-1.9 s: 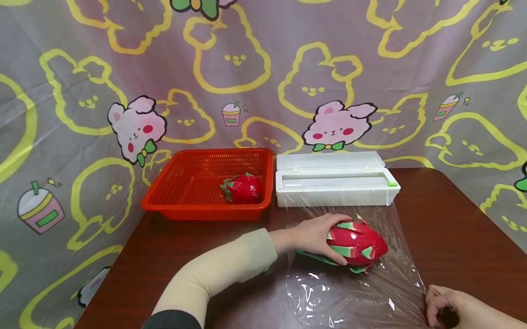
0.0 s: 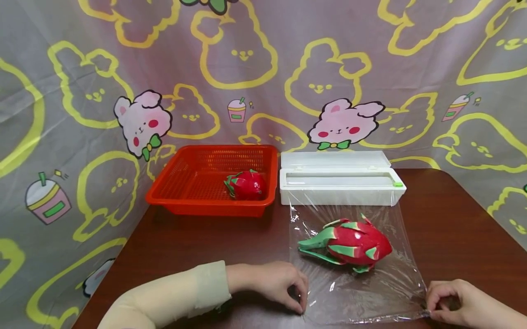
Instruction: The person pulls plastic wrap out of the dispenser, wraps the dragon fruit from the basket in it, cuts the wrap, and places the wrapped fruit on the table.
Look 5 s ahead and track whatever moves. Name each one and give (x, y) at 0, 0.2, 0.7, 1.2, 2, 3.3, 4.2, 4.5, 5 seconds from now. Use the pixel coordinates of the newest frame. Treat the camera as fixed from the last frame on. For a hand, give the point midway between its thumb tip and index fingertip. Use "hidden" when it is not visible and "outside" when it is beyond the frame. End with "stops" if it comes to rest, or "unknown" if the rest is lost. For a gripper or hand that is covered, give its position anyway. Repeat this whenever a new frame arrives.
sheet of clear plastic wrap: (356, 269) (356, 268) (356, 266) (357, 262) (354, 243) (352, 237) stops
left hand: (302, 313) (302, 311) (306, 295) (307, 287) (318, 245) (332, 220) stops
right hand: (432, 316) (432, 314) (432, 306) (432, 290) (411, 245) (361, 223) (366, 222) (371, 241) (371, 247)

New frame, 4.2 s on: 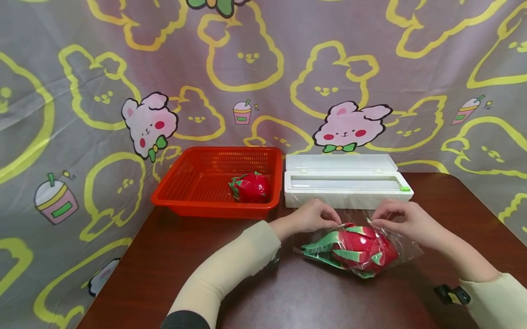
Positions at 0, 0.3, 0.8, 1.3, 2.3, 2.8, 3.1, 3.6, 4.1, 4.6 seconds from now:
large dragon fruit with long green leaves: (357, 249) (357, 249) (357, 249) (357, 248) (358, 245) (358, 242) (357, 241) (357, 238) (358, 235) (356, 230)
sheet of clear plastic wrap: (357, 241) (357, 242) (356, 241) (356, 241) (356, 239) (355, 237) (355, 235) (355, 233) (356, 230) (355, 227)
left hand: (339, 228) (339, 228) (339, 226) (349, 240) (351, 239) (351, 230) (350, 228) (343, 215) (349, 231) (347, 229)
right hand: (372, 227) (377, 246) (377, 252) (375, 247) (375, 242) (374, 240) (367, 241) (366, 235) (364, 227) (359, 217)

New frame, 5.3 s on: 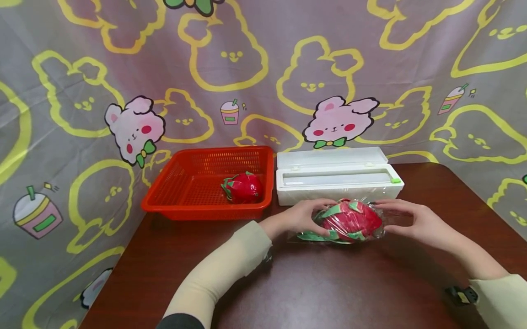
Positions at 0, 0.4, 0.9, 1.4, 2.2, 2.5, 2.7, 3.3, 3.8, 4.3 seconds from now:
left hand: (335, 220) (335, 220) (335, 218) (334, 217) (334, 215) (333, 214) (333, 214) (330, 210) (302, 221) (303, 217)
right hand: (379, 219) (385, 220) (377, 213) (374, 215) (361, 214) (358, 217) (356, 216) stops

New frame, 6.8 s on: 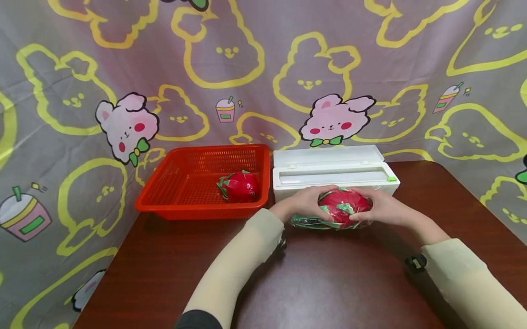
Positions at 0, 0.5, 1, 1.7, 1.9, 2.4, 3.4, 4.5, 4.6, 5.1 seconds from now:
left hand: (339, 206) (337, 206) (337, 206) (332, 210) (331, 210) (334, 195) (340, 181) (356, 175) (358, 176) (372, 182)
right hand: (348, 205) (359, 202) (347, 206) (352, 213) (353, 211) (387, 181) (394, 180) (389, 182) stops

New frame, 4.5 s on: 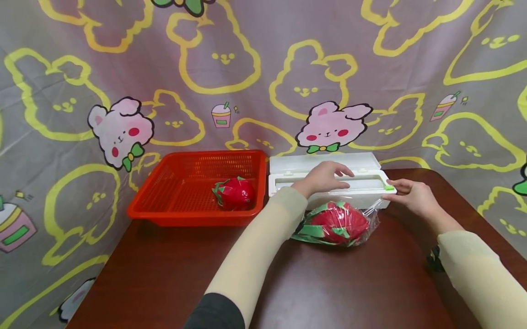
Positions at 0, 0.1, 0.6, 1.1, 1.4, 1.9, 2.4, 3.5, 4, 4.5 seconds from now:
left hand: (352, 182) (355, 183) (368, 189) (373, 186) (376, 186) (382, 186) stops

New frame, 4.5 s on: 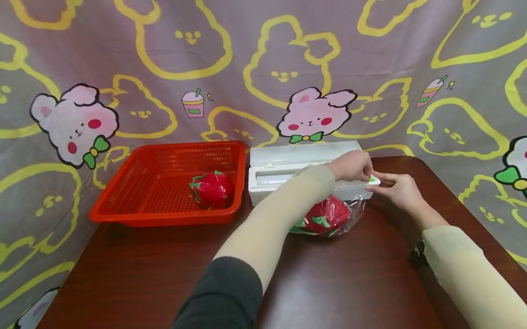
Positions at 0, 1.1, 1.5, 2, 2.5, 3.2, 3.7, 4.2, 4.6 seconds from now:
green slide cutter: (371, 179) (353, 180) (354, 180) (351, 180) (324, 182) (302, 184) (294, 185) (284, 185) (277, 185)
left hand: (368, 180) (351, 182) (355, 184) (351, 183) (326, 185) (300, 185) (290, 185) (281, 188) (275, 189)

